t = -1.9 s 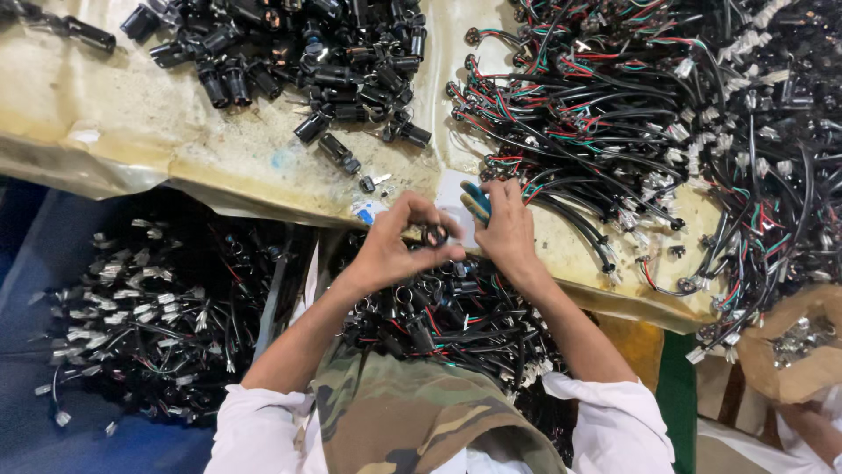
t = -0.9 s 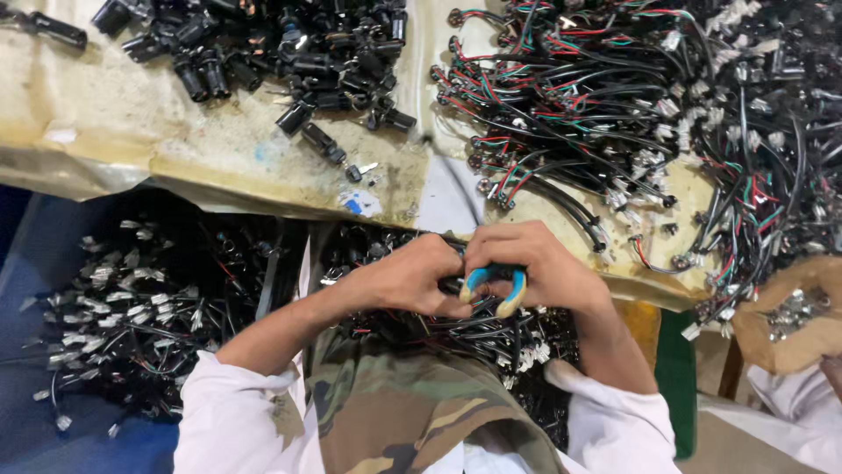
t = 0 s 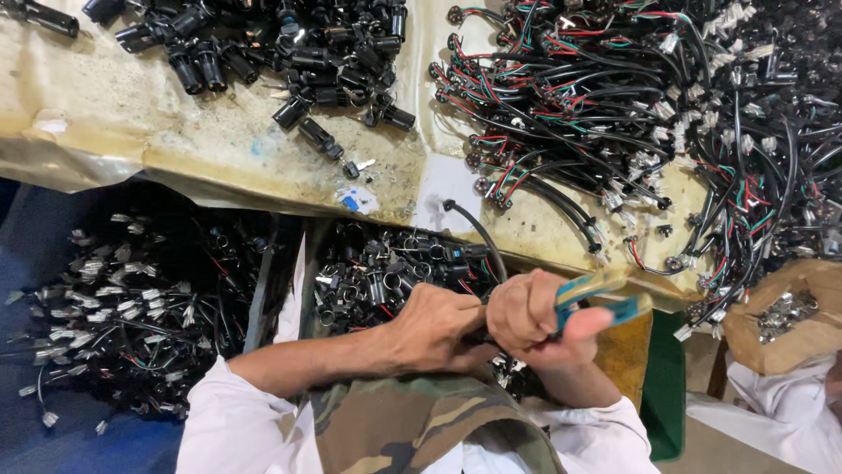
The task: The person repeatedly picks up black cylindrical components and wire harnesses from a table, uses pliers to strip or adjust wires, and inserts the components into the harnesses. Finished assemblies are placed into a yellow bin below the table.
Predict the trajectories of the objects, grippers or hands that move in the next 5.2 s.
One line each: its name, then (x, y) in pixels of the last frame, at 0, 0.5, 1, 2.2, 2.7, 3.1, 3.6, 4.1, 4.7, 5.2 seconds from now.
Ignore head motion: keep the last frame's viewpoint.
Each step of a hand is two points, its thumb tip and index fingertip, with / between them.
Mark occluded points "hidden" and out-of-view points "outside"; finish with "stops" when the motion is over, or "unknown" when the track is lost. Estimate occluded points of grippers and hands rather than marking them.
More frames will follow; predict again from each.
blue and yellow handled pliers: (587, 300) (570, 265) (458, 97) (529, 219) (492, 250) (599, 286) (601, 254) (596, 275) (454, 109) (463, 206)
black cylindrical key switch: (474, 336) (465, 335) (435, 308) hidden hidden hidden hidden hidden hidden hidden
black wire harness: (487, 241) (472, 236) (476, 315) hidden hidden hidden hidden hidden hidden hidden
black cylindrical key switch: hidden hidden hidden (443, 238) (440, 266) (482, 345) (480, 309) (471, 319) hidden hidden
black wire harness: hidden hidden hidden hidden (504, 176) (495, 253) (488, 237) (477, 243) (490, 317) hidden
left hand: (489, 352)/(472, 328) (482, 351)/(472, 330) (407, 352)/(429, 326) (463, 257)/(461, 239) (461, 286)/(452, 265) (496, 358)/(491, 329) (492, 329)/(484, 303) (483, 331)/(479, 302) (428, 343)/(458, 321) (324, 162)/(325, 132)
right hand: (622, 334)/(553, 331) (585, 264)/(545, 300) (443, 113)/(474, 106) (489, 216)/(505, 207) (448, 270)/(461, 246) (642, 297)/(571, 315) (621, 270)/(563, 290) (615, 277)/(556, 298) (452, 122)/(475, 103) (462, 200)/(469, 188)

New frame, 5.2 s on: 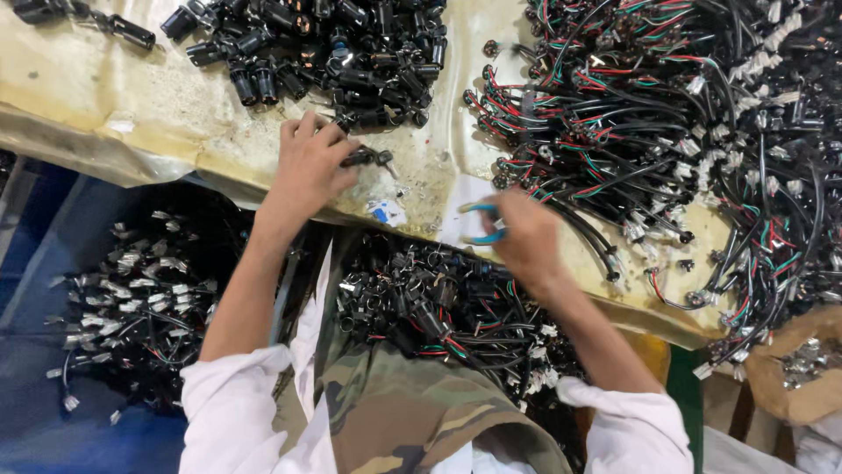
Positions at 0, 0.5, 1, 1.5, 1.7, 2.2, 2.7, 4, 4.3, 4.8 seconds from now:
blue and yellow handled pliers: (485, 222) (462, 207) (545, 279) (637, 340) (620, 325) (527, 207) (725, 243) (459, 203) (487, 263) (620, 303)
black cylindrical key switch: (355, 157) (442, 220) (460, 262) (493, 326) (502, 335) hidden hidden hidden hidden hidden
black wire harness: hidden (493, 149) (507, 200) (497, 246) (503, 255) (497, 330) hidden hidden hidden hidden
black cylindrical key switch: (338, 124) (338, 124) (338, 124) (338, 124) (338, 124) (338, 124) (340, 131) (425, 228) (440, 271) (484, 308)
black wire harness: hidden hidden hidden hidden hidden hidden hidden hidden (463, 201) (504, 233)
left hand: (355, 172)/(359, 144) (456, 244)/(445, 211) (467, 289)/(472, 266) (496, 344)/(493, 321) (506, 364)/(491, 339) (442, 363)/(470, 342) (345, 143)/(335, 115) (440, 249)/(446, 229) (456, 301)/(461, 276) (489, 329)/(477, 310)
right hand: (486, 216)/(493, 205) (463, 221)/(466, 197) (501, 268)/(506, 255) (660, 378)/(591, 343) (636, 350)/(572, 347) (523, 216)/(528, 197) (618, 218)/(623, 213) (455, 212)/(461, 193) (468, 283)/(473, 265) (617, 328)/(560, 303)

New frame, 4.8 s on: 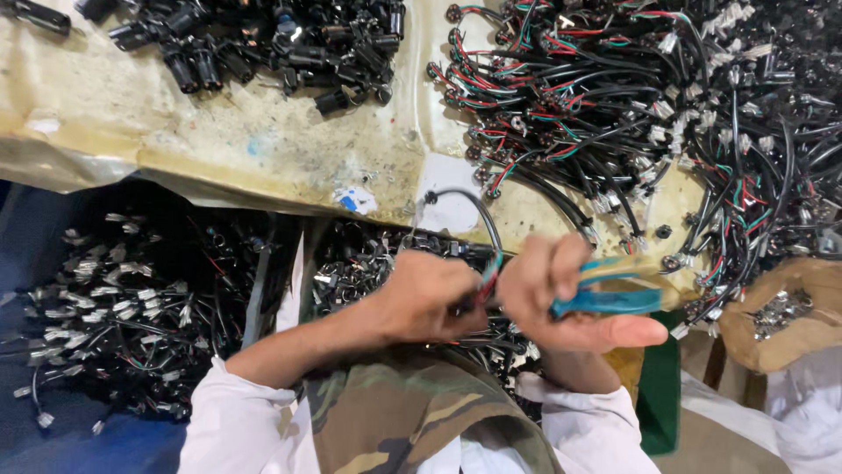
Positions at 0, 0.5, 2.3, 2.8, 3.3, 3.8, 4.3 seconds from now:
blue and yellow handled pliers: (605, 288) (616, 319) (553, 181) (559, 190) (549, 195) (550, 183) (550, 169)
black cylindrical key switch: (463, 304) (493, 334) hidden hidden hidden hidden hidden
black wire harness: (487, 221) (498, 253) hidden hidden hidden hidden hidden
left hand: (477, 318)/(464, 300) (502, 348)/(474, 325) unknown
right hand: (603, 315)/(546, 291) (626, 325)/(565, 333) (548, 178)/(561, 160) (540, 187)/(552, 165) (531, 174)/(544, 158) (519, 170)/(529, 158) (537, 159)/(552, 153)

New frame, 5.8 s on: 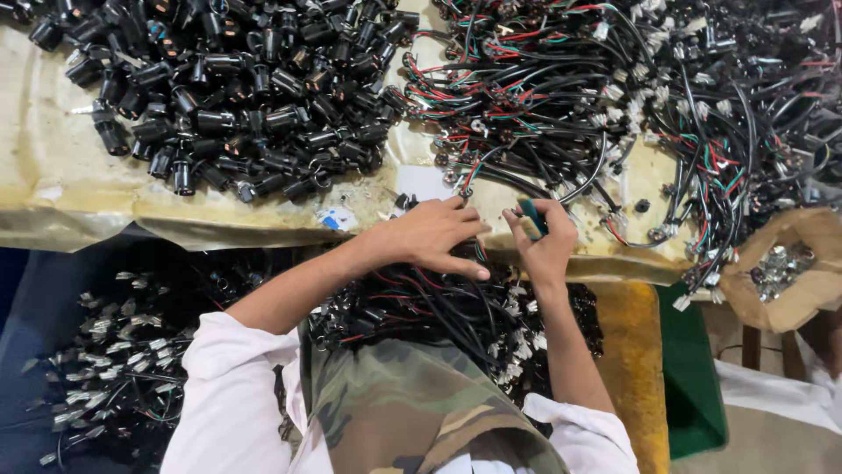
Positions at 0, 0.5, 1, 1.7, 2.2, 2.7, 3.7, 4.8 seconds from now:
blue and yellow handled pliers: (530, 219) (494, 215) (440, 210) (429, 207) (483, 285) (561, 301) (712, 51) (458, 199)
black cylindrical key switch: hidden hidden hidden (396, 142) (436, 285) (466, 341) hidden hidden
black wire harness: hidden hidden hidden (482, 158) (461, 207) (458, 252) hidden hidden
black wire harness: hidden hidden hidden hidden hidden hidden (590, 99) (506, 135)
left hand: (480, 279)/(490, 229) (416, 352)/(413, 302) (396, 169)/(402, 154) (380, 135)/(399, 121) (452, 313)/(458, 290) (475, 353)/(466, 326) (363, 193)/(365, 166) (398, 204)/(422, 226)
right hand: (507, 210)/(525, 205) (474, 209)/(487, 203) (447, 223)/(447, 191) (430, 221)/(434, 200) (475, 293)/(464, 275) (601, 337)/(538, 322) (643, 61)/(635, 68) (460, 218)/(459, 192)

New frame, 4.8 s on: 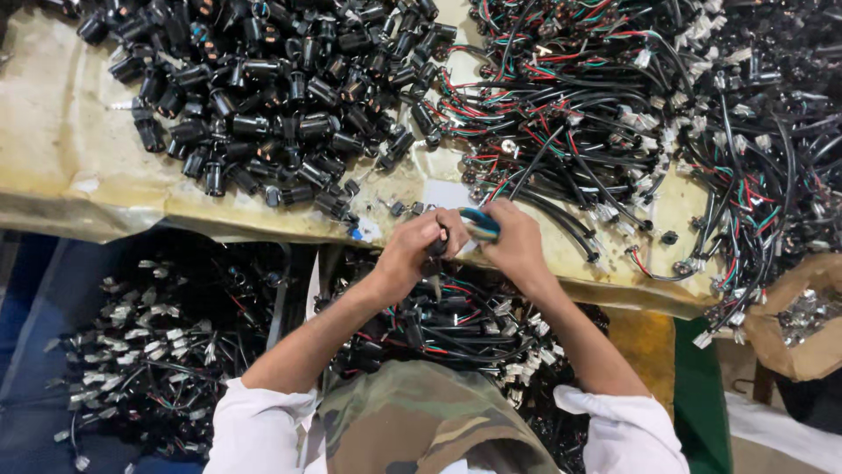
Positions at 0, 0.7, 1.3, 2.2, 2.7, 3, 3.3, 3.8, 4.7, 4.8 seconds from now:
blue and yellow handled pliers: (479, 222) (518, 268) (628, 353) (655, 187) (712, 204) (473, 228) (464, 232) (502, 298) (586, 191) (562, 143)
black cylindrical key switch: (435, 244) (435, 275) (469, 333) (430, 366) hidden hidden hidden hidden hidden hidden
black wire harness: (533, 165) (509, 209) (468, 264) (503, 342) hidden hidden hidden hidden hidden hidden
black cylindrical key switch: hidden (438, 219) (438, 219) (438, 219) (439, 215) (436, 221) (437, 226) (449, 303) (458, 302) (461, 328)
black wire harness: hidden hidden hidden hidden (662, 175) (548, 188) (526, 176) (506, 220) (472, 241) (481, 267)
left hand: (428, 228)/(446, 250) (460, 288)/(464, 272) (485, 344)/(483, 323) (453, 386)/(470, 376) (444, 241)/(448, 210) (442, 242)/(441, 217) (446, 249)/(454, 222) (462, 325)/(464, 304) (474, 325)/(474, 305) (464, 344)/(470, 329)
right hand: (479, 242)/(481, 216) (478, 273)/(485, 262) (562, 360)/(552, 335) (633, 180)/(620, 197) (642, 177)/(635, 180) (469, 252)/(480, 228) (453, 250)/(467, 226) (489, 302)/(483, 297) (557, 186)/(551, 197) (542, 143)/(554, 146)

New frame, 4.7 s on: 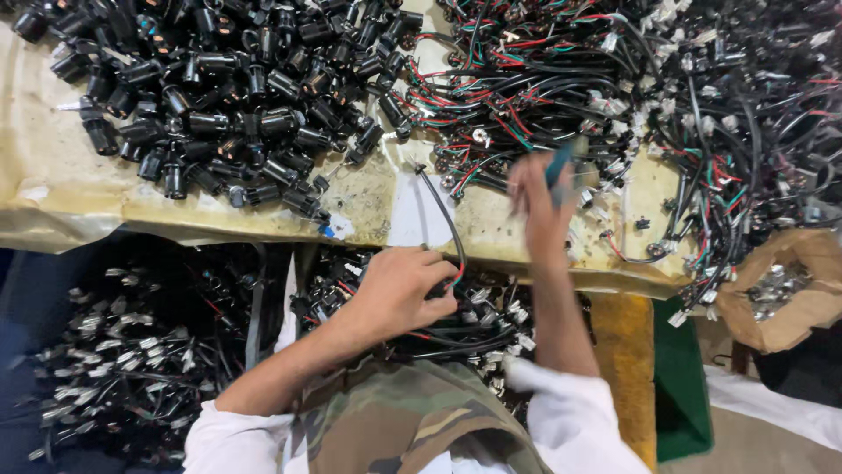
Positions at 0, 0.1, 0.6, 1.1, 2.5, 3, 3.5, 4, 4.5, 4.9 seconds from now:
blue and yellow handled pliers: (562, 167) (538, 118) (503, 193) (528, 150) (439, 216) (495, 300) (589, 329) (523, 177) (479, 223) (476, 226)
black cylindrical key switch: (435, 287) (439, 314) hidden hidden hidden hidden hidden hidden hidden hidden
black wire harness: (450, 224) (460, 250) (459, 303) (459, 303) hidden hidden hidden hidden hidden hidden
black cylindrical key switch: hidden hidden hidden hidden (399, 191) (436, 300) (465, 352) (402, 347) hidden hidden
black wire harness: hidden hidden hidden hidden hidden (440, 219) (476, 263) (472, 294) (461, 298) hidden
left hand: (454, 310)/(453, 289) (443, 329)/(450, 314) (402, 319)/(416, 304) (389, 111)/(392, 81) (396, 202)/(410, 178) (446, 330)/(452, 304) (470, 351)/(466, 332) (424, 359)/(441, 345) (422, 367)/(435, 325) (374, 242)/(392, 212)
right hand: (533, 164)/(528, 175) (517, 119)/(531, 122) (493, 183)/(516, 178) (510, 152)/(532, 145) (437, 232)/(443, 207) (476, 312)/(477, 298) (625, 368)/(552, 339) (497, 186)/(511, 187) (494, 224)/(476, 202) (457, 213)/(466, 207)

